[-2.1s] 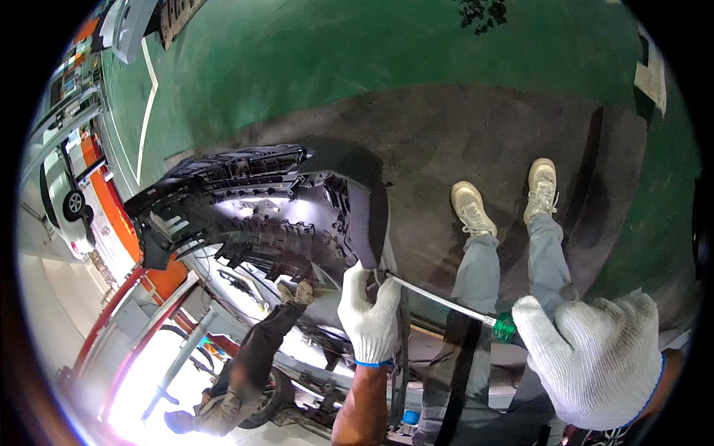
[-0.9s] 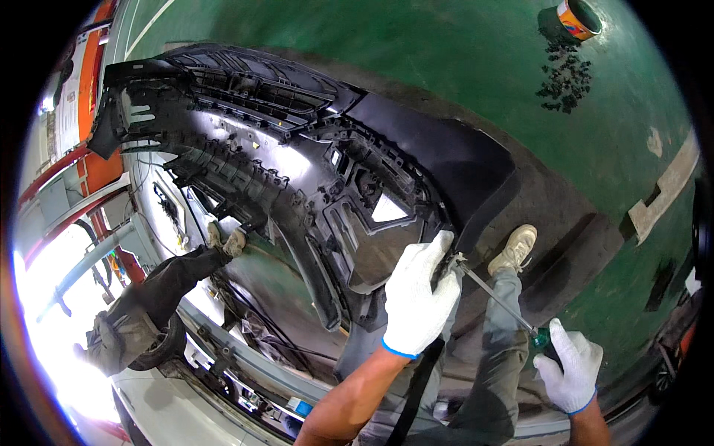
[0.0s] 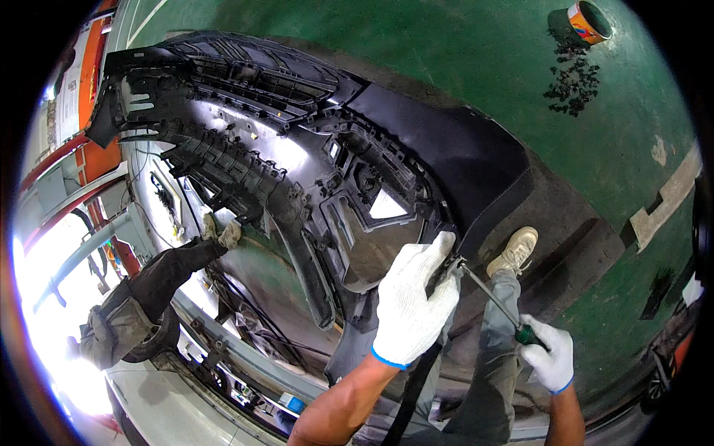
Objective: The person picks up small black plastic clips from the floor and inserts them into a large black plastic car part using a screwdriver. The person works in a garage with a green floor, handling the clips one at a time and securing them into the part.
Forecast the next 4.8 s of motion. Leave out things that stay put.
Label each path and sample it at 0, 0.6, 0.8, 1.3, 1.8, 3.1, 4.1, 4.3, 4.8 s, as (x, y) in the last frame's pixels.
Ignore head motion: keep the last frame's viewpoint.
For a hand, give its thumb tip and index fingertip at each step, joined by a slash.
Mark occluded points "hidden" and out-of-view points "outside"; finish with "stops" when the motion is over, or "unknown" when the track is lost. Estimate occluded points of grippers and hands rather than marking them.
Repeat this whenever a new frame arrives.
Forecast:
green-handled screwdriver: (509, 317) (515, 317) (512, 319) (513, 317) (531, 311) (514, 314) (506, 316) (504, 312) (509, 312)
small black clip: (461, 263) (459, 266) (457, 267) (460, 263) (461, 265) (440, 266) stops
left hand: (448, 279)/(444, 235) (441, 278)/(441, 236) (448, 280)/(440, 237) (449, 276)/(445, 235) (454, 282)/(441, 242) (441, 283)/(424, 250) stops
right hand: (519, 353)/(526, 320) (531, 356)/(539, 319) (544, 351)/(532, 320) (543, 347)/(531, 327) (556, 345)/(581, 315) (543, 353)/(565, 326) (529, 357)/(537, 313) (524, 352)/(538, 314) (531, 349)/(551, 313)

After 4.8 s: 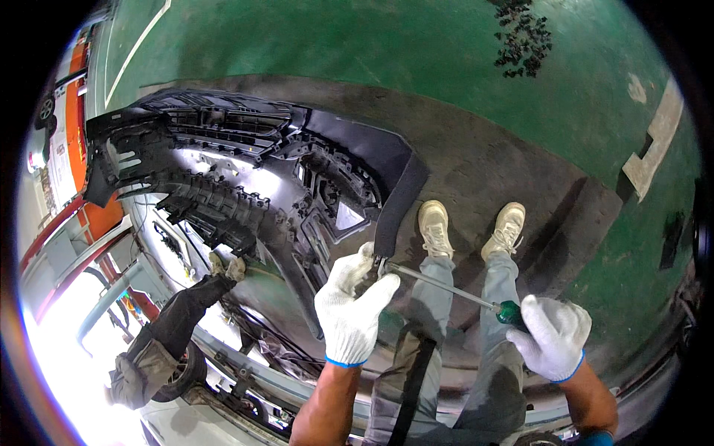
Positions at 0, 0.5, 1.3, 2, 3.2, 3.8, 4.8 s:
green-handled screwdriver: (477, 300) (479, 298) (470, 301) (466, 312) (477, 301) (480, 298) (481, 305)
small black clip: (386, 264) (388, 264) (366, 265) (372, 263) (390, 259) stops
left hand: (392, 278)/(374, 254) (394, 277)/(377, 252) (375, 280)/(368, 263) (381, 281)/(370, 260) (389, 272)/(374, 248) (390, 273)/(375, 255) (387, 269)/(370, 243)
right hand: (512, 336)/(522, 295) (514, 332)/(518, 288) (504, 331)/(498, 298) (507, 330)/(488, 319) (503, 340)/(513, 293) (516, 333)/(513, 299) (517, 335)/(502, 312)

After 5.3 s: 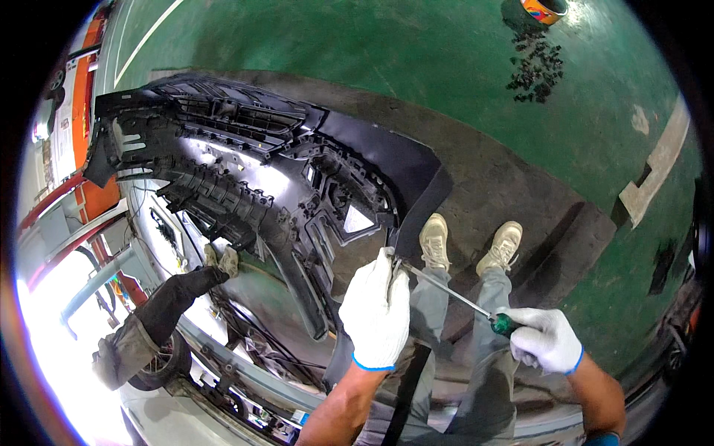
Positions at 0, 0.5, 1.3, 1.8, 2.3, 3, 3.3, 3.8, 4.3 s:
green-handled screwdriver: (480, 310) (481, 305) (482, 305) (490, 308) (478, 310) (476, 303) (579, 307) (592, 285) (640, 171)
left hand: (399, 275)/(384, 250) (400, 275)/(386, 251) (399, 274)/(388, 249) (399, 275)/(387, 249) (399, 275)/(387, 247) (396, 275)/(382, 248) (398, 291)/(370, 260) (396, 240)/(407, 248) (546, 91)/(531, 86)
right hand: (510, 344)/(498, 317) (504, 343)/(503, 307) (506, 343)/(510, 315) (520, 342)/(528, 297) (502, 353)/(504, 312) (508, 344)/(521, 325) (567, 344)/(576, 336) (589, 311)/(593, 307) (639, 197)/(639, 201)

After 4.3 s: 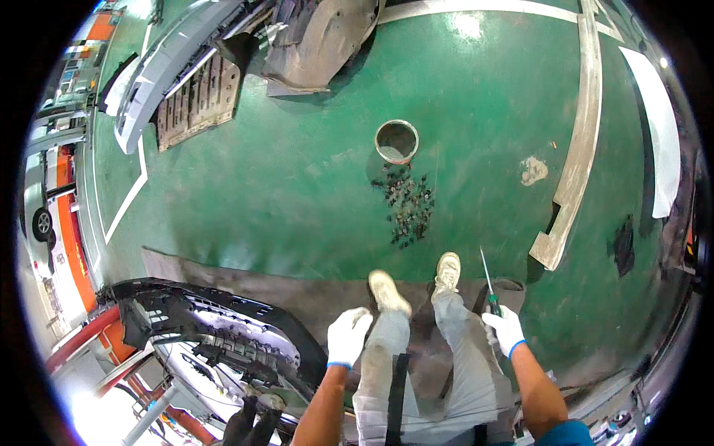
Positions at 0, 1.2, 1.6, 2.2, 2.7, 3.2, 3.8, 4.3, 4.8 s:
green-handled screwdriver: (491, 290) (451, 237) (451, 234) (432, 263) (241, 295) (118, 295) (85, 261) (77, 238) (81, 258)
small black clip: hidden hidden hidden hidden (167, 318) (102, 334) (89, 301) (81, 271) (83, 283)
left hand: (368, 319)/(364, 312) (406, 193)/(406, 191) (406, 196)/(405, 195) (350, 281)/(351, 275) (164, 326)/(163, 316) (103, 338)/(101, 331) (88, 307)/(92, 302) (83, 279)/(84, 274) (83, 287)/(85, 285)
right hand: (485, 317)/(490, 316) (448, 257)/(445, 255) (449, 255)/(446, 254) (441, 288)/(448, 262) (264, 328)/(251, 273) (102, 290)/(106, 268) (75, 242)/(83, 241) (65, 223)/(70, 220) (74, 245)/(79, 246)

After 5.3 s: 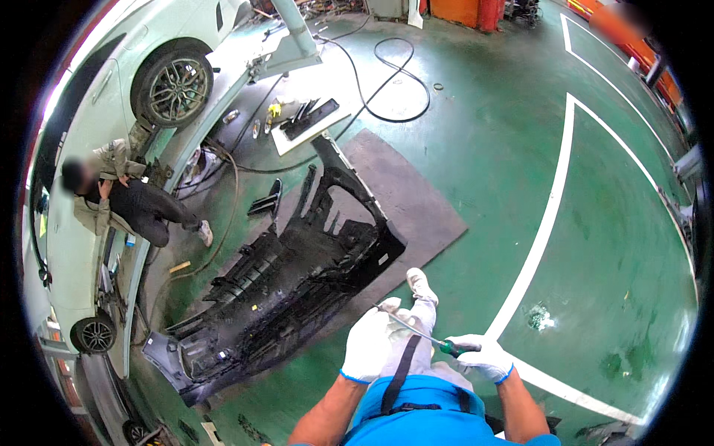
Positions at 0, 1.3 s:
green-handled screwdriver: (431, 339) (433, 221)
small black clip: (380, 308) (379, 246)
left hand: (378, 312)/(396, 303) (388, 245)/(368, 243)
right hand: (458, 362)/(450, 342) (458, 220)/(446, 214)

